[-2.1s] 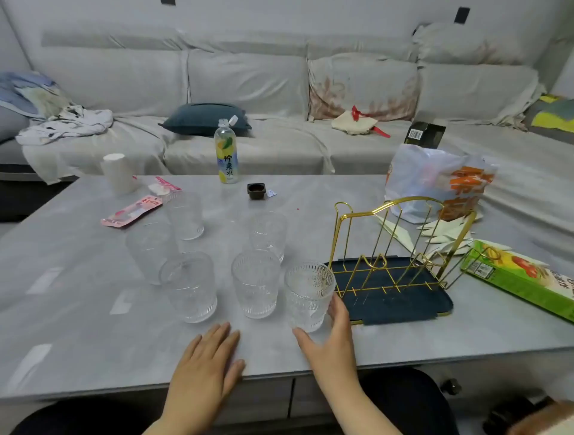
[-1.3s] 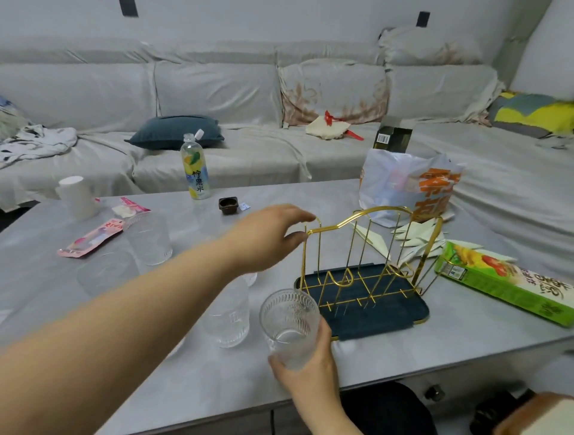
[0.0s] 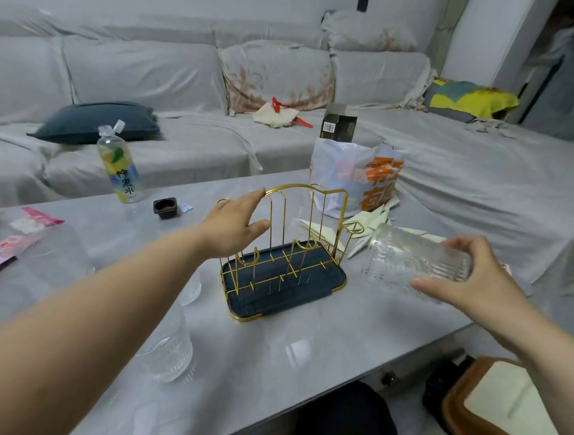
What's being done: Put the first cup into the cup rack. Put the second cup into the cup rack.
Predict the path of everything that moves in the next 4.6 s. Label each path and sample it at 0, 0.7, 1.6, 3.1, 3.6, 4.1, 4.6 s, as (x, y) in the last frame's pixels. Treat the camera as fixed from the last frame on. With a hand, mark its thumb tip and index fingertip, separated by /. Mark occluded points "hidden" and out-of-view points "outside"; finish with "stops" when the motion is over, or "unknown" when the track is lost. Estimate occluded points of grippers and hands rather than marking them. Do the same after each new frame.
clear ribbed glass cup: (417, 262) (343, 239) (352, 255) (356, 249) stops
clear ribbed glass cup: (163, 344) (163, 344) (163, 344) (198, 324) (328, 285) (307, 227) (298, 256)
left hand: (269, 217)/(264, 183) (267, 217)/(264, 183) (238, 214)/(244, 198) outside/(147, 423) (230, 225)/(232, 188) (237, 209)/(252, 194) (236, 212)/(251, 192)
right hand: (405, 280)/(438, 241) (337, 252)/(351, 209) (334, 269)/(343, 241) (175, 375)/(210, 299) (326, 325)/(348, 262) (295, 230)/(312, 175) (273, 244)/(280, 213)

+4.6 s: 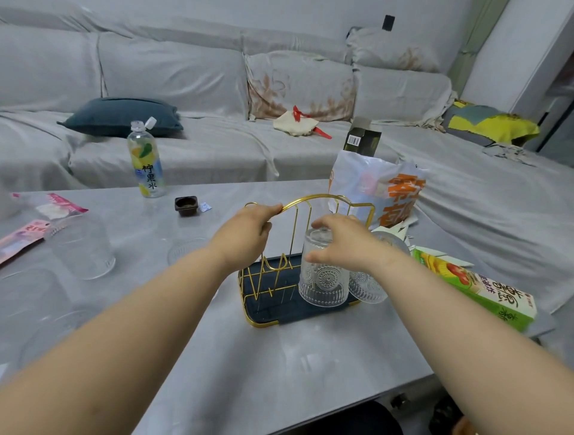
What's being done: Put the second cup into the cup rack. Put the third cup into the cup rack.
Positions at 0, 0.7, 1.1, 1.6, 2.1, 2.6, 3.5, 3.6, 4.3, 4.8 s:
clear ribbed glass cup: (325, 267) (326, 277) (322, 280) stops
clear ribbed glass cup: (56, 336) (56, 336) (56, 336) (56, 336) (67, 360) (89, 389) (306, 271) (293, 264) (267, 286) (253, 286)
left hand: (266, 218)/(281, 199) (256, 227)/(267, 206) (88, 421)/(118, 387) (18, 428)/outside (8, 428)/(4, 425) outside/(6, 413) (257, 209)/(264, 199) (260, 212)/(268, 207) (258, 213)/(266, 211) (177, 276)/(192, 260)
right hand: (300, 253)/(307, 222) (313, 248)/(309, 233) (220, 353)/(213, 331) (75, 408)/(128, 321) (61, 404)/(114, 338) (110, 429)/(143, 349) (306, 286)/(324, 224) (294, 276)/(308, 214) (252, 285)/(259, 232) (243, 306)/(240, 288)

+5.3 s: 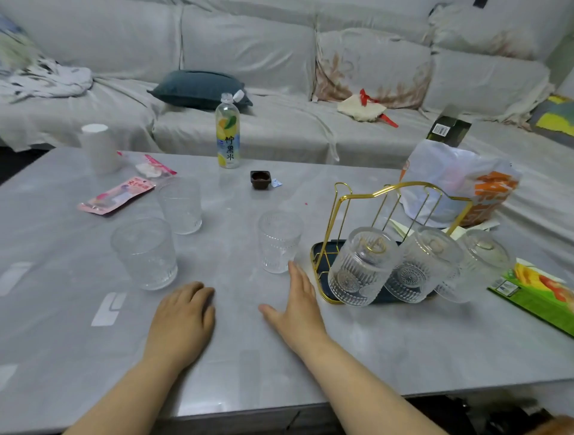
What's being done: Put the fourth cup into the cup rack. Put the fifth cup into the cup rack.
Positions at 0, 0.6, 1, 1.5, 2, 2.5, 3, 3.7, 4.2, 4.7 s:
clear ribbed glass cup: (279, 241) (278, 237) (272, 225) (461, 127) (464, 166) (411, 194) (396, 203) (392, 208) stops
left hand: (215, 307)/(208, 303) (208, 306)/(207, 305) (216, 292)/(216, 287) (345, 196)/(353, 178) (365, 205)/(380, 196) (327, 201)/(342, 194) (311, 198)/(335, 193) (308, 199)/(314, 184) (156, 307)/(170, 295) (115, 303)/(95, 284)
right hand: (258, 300)/(288, 256) (256, 259)/(296, 237) (256, 255)/(288, 217) (447, 154)/(490, 101) (447, 169)/(477, 130) (395, 190)/(407, 160) (383, 194)/(386, 174) (414, 163)/(399, 155) (295, 199)/(286, 192) (143, 293)/(181, 237)

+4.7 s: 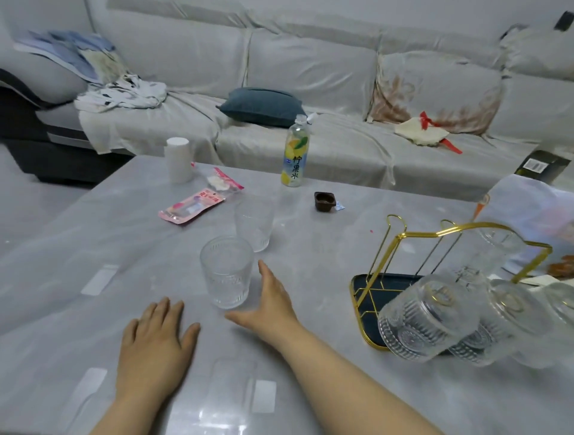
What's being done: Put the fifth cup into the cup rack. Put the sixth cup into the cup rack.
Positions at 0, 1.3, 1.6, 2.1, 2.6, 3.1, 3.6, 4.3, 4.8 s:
clear ribbed glass cup: (227, 272) (511, 209) (522, 180) (438, 229) (435, 245) stops
clear ribbed glass cup: (254, 224) (254, 224) (254, 224) (254, 224) (254, 224) (254, 224) (254, 224) (254, 221) (275, 206)
left hand: (195, 319)/(177, 295) (385, 246)/(386, 226) (424, 233)/(430, 224) (412, 233)/(426, 226) (411, 233)/(427, 227) (396, 241)/(410, 225) (228, 289)/(231, 272) (202, 296)/(187, 278) (202, 295)/(187, 275)
right hand: (223, 312)/(258, 258) (535, 221)/(536, 182) (526, 177)/(557, 131) (435, 223)/(434, 189) (455, 218)/(433, 211) (479, 205)/(450, 201) (368, 194)/(354, 186) (234, 240)/(277, 213) (253, 227)/(287, 210)

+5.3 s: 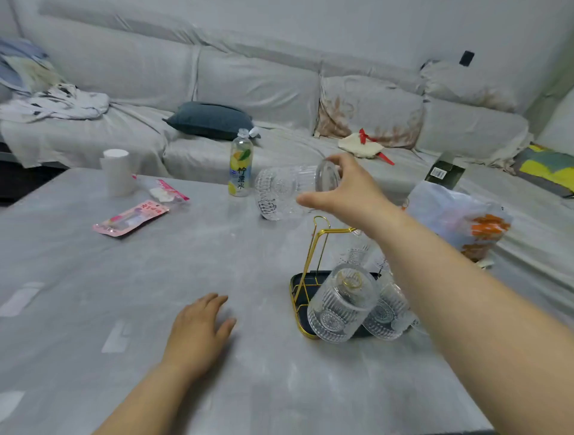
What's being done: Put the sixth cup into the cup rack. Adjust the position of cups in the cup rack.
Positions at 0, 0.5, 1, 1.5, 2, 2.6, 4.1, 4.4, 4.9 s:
clear ribbed glass cup: (294, 190) (337, 199) (314, 239) stops
left hand: (232, 313)/(225, 289) (246, 328)/(238, 308) (249, 325)/(237, 310) (244, 325)/(236, 310) (320, 238)/(322, 219) (327, 225)/(331, 224) (327, 226)/(332, 224) (344, 228)/(346, 221) (341, 230)/(349, 225)
right hand: (294, 193)/(320, 159) (335, 195)/(344, 161) (307, 225)/(317, 208) (326, 202)/(326, 193) (354, 312)/(378, 276) (322, 322)/(365, 284) (315, 313)/(368, 289) (395, 338)/(424, 319) (422, 313)/(395, 251)

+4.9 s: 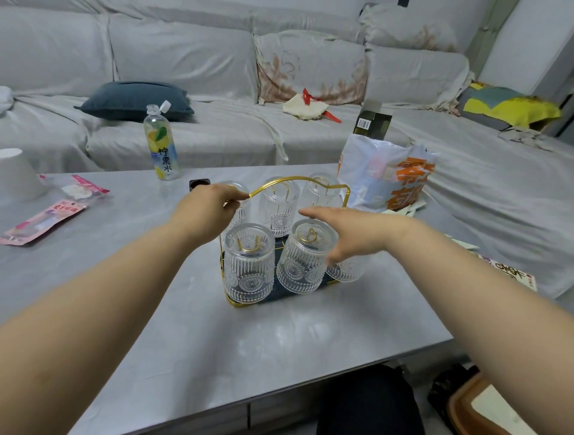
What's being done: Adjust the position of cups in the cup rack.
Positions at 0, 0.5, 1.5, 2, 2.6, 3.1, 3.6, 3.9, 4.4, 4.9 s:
clear ribbed glass cup: (348, 262) (348, 262) (350, 248) (349, 247) (346, 242) stops
left hand: (236, 196)/(248, 190) (235, 194)/(247, 189) (244, 193)/(250, 189) (247, 192)/(255, 187) (247, 192)/(253, 186) (247, 193)/(253, 187) (243, 196)/(252, 189) (244, 194)/(252, 190) (240, 195)/(247, 190) (248, 196)/(256, 193)
right hand: (322, 263)/(297, 208) (307, 250)/(282, 212) (343, 233)/(331, 189) (358, 252)/(347, 205) (352, 238)/(343, 201) (340, 232)/(344, 199) (339, 229)/(342, 201) (338, 211)/(342, 187) (311, 185)/(314, 170) (308, 188)/(304, 170)

